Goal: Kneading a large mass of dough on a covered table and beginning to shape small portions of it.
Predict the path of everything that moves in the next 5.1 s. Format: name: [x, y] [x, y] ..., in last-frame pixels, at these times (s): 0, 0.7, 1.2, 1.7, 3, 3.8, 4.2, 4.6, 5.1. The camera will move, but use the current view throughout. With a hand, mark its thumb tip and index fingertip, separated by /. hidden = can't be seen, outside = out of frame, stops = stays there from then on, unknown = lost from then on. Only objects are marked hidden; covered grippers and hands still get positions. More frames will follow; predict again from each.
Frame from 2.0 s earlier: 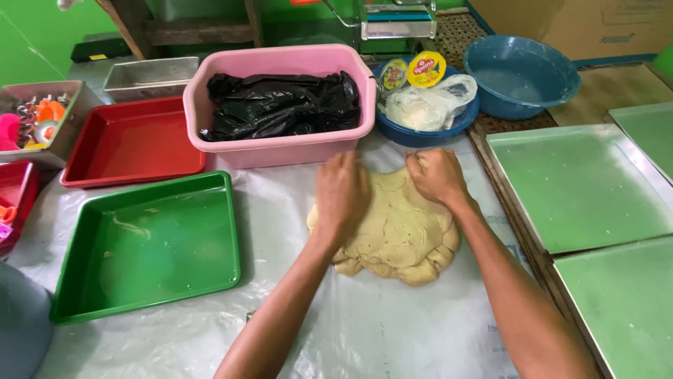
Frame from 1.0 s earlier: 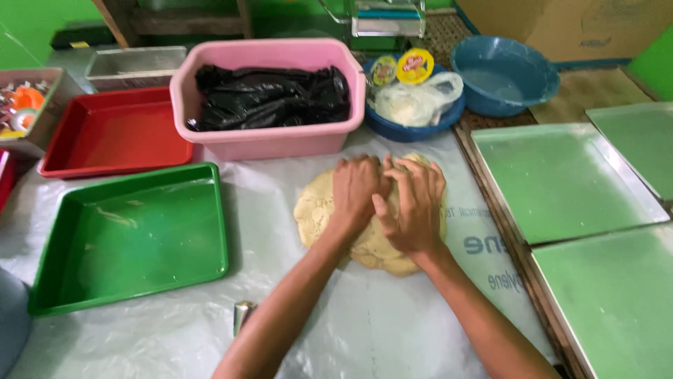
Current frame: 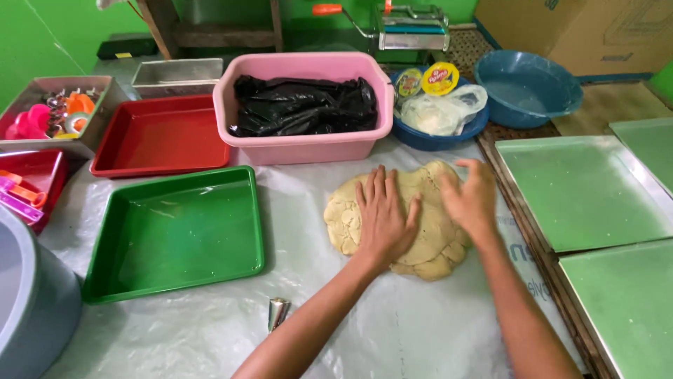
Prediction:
large mass of dough: [400, 221] [404, 219] [403, 219] [387, 222] [392, 224] [394, 225] [393, 220] [361, 221] [321, 206]
left hand: [417, 198]/[395, 171] [410, 188]/[391, 163] [399, 193]/[386, 162] [420, 161]/[427, 156] [428, 213]/[424, 203] [397, 199]/[370, 173] [404, 192]/[361, 204] [401, 190]/[347, 207] [306, 198]/[319, 187]
right hand: [444, 177]/[460, 166] [439, 185]/[461, 181] [420, 190]/[461, 166] [380, 223]/[391, 199] [433, 210]/[431, 238] [421, 179]/[416, 207] [398, 192]/[393, 208] [352, 258]/[379, 220] [334, 267]/[335, 167]

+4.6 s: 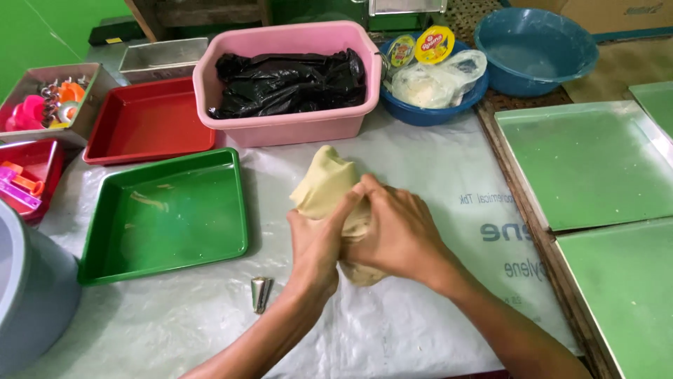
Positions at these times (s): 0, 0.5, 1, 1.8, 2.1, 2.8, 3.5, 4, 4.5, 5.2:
large mass of dough: [339, 208] [297, 194] [354, 193] [364, 187] [370, 195] [357, 200] [365, 200] [364, 202] [361, 201] [354, 205]
left hand: [374, 176]/[327, 194] [278, 187]/[296, 174] [313, 182]/[319, 178] [350, 181]/[365, 203] [363, 130]/[354, 144] [384, 186]/[344, 152] [374, 202]/[344, 156] [347, 157]/[330, 154] [349, 156]/[324, 167] [338, 169]/[324, 177]
right hand: [329, 248]/[359, 207] [309, 257]/[309, 153] [370, 238]/[362, 172] [368, 195]/[369, 157] [366, 164]/[371, 146] [381, 147]/[368, 128] [334, 161]/[345, 147] [346, 156]/[343, 161] [350, 152]/[363, 169] [311, 150]/[328, 181]

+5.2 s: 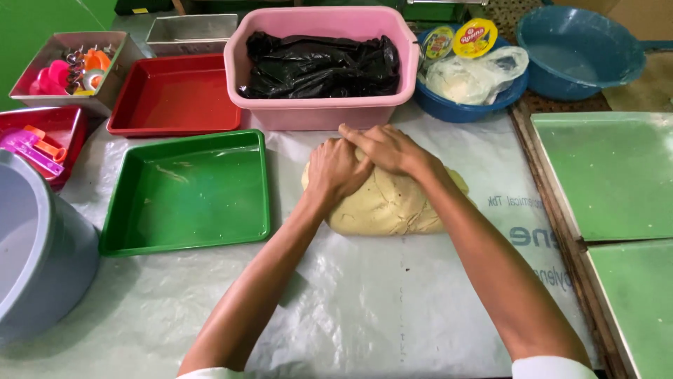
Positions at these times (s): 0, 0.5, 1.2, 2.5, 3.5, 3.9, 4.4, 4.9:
large mass of dough: [384, 193] [387, 192] [390, 193] [384, 193] [393, 196] [398, 189] [396, 192] [388, 190]
left hand: [371, 154]/[353, 162] [340, 149]/[339, 157] [350, 137]/[345, 165] [307, 176]/[292, 174] [310, 161]/[307, 162] [310, 156]/[316, 163] [315, 142]/[324, 176] [320, 146]/[325, 179]
right hand: [347, 133]/[359, 166] [340, 143]/[374, 166] [353, 134]/[368, 153] [340, 142]/[357, 158] [341, 148]/[344, 147] [313, 150]/[337, 168] [318, 140]/[332, 160] [431, 168]/[438, 161]

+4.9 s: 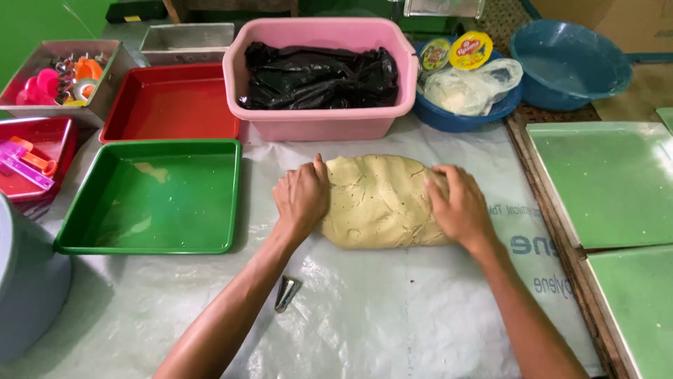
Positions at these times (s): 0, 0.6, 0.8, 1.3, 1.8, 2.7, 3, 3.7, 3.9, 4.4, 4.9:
left hand: [315, 158]/[320, 191] [377, 151]/[351, 169] [375, 151]/[353, 176] [467, 159]/[454, 164] [489, 173]/[450, 191] [483, 175]/[450, 192] [478, 172]/[454, 186] [480, 249]/[477, 210] [473, 246]/[471, 215] [478, 246]/[468, 224] [504, 248]/[480, 223]
right hand: [425, 180]/[431, 172] [422, 172]/[434, 185] [423, 173]/[443, 193] [458, 174]/[455, 174] [470, 183]/[466, 211] [493, 195]/[472, 216] [492, 191]/[479, 223] [495, 209]/[483, 208] [496, 202]/[488, 216] [493, 200]/[507, 234] [495, 196]/[490, 215]

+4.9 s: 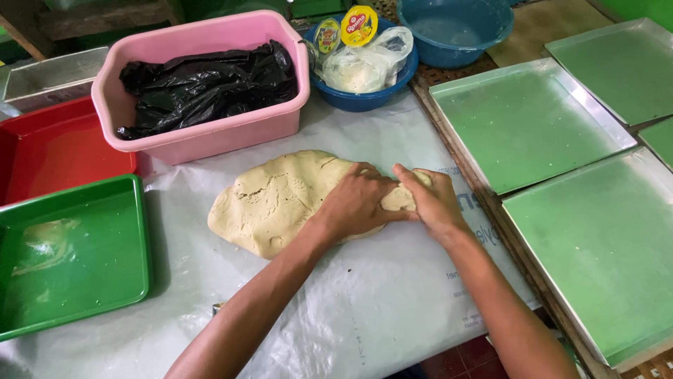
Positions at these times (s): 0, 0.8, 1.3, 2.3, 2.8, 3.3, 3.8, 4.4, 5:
large mass of dough: [305, 202] [285, 204] stops
small portion of dough: [404, 195] [396, 172] [292, 200] [316, 213] [275, 202] [297, 198] [297, 202] [291, 202] [288, 201]
metal piping nozzle: [218, 308] [218, 308] [218, 308] [211, 330] [341, 175] [373, 152] [364, 151] stops
left hand: [411, 218]/[389, 199] [341, 160]/[350, 133] [300, 181]/[317, 176] [332, 208]/[318, 226] [302, 186]/[306, 205] [315, 215]/[324, 202] [320, 212]/[310, 224] [315, 203]/[314, 214] [278, 180]/[303, 175]
right hand: [400, 168]/[403, 187] [422, 166]/[403, 151] [291, 202]/[298, 143] [228, 325]/[211, 331] [335, 190]/[334, 173] [372, 162]/[382, 147] [296, 207]/[289, 196] [328, 167]/[324, 154] [323, 192]/[314, 169]

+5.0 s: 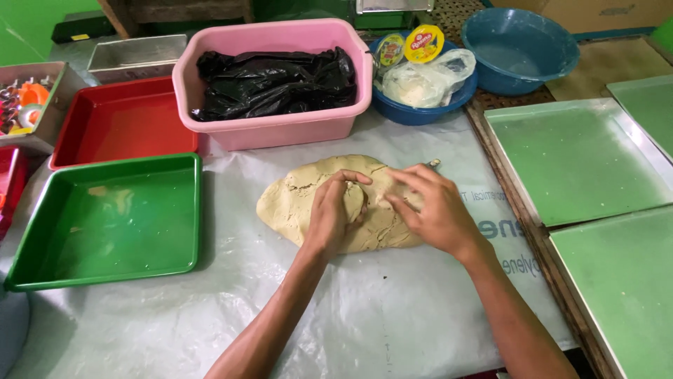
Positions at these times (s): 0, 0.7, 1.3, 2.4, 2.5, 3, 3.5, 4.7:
small portion of dough: [352, 200] [358, 186] [379, 167] [362, 173] [363, 173] [354, 172] [354, 163] [352, 175]
left hand: [346, 179]/[370, 178] [343, 140]/[362, 166] [351, 123]/[383, 147] [378, 141]/[374, 183] [376, 139]/[376, 180] [365, 161]/[369, 178] [370, 175]/[372, 158] [365, 159]/[376, 171]
right hand: [391, 196]/[384, 173] [360, 209]/[359, 156] [366, 190]/[380, 145] [374, 166]/[363, 161] [375, 166]/[363, 159] [379, 196]/[378, 189] [384, 173]/[385, 175] [385, 168]/[384, 157]

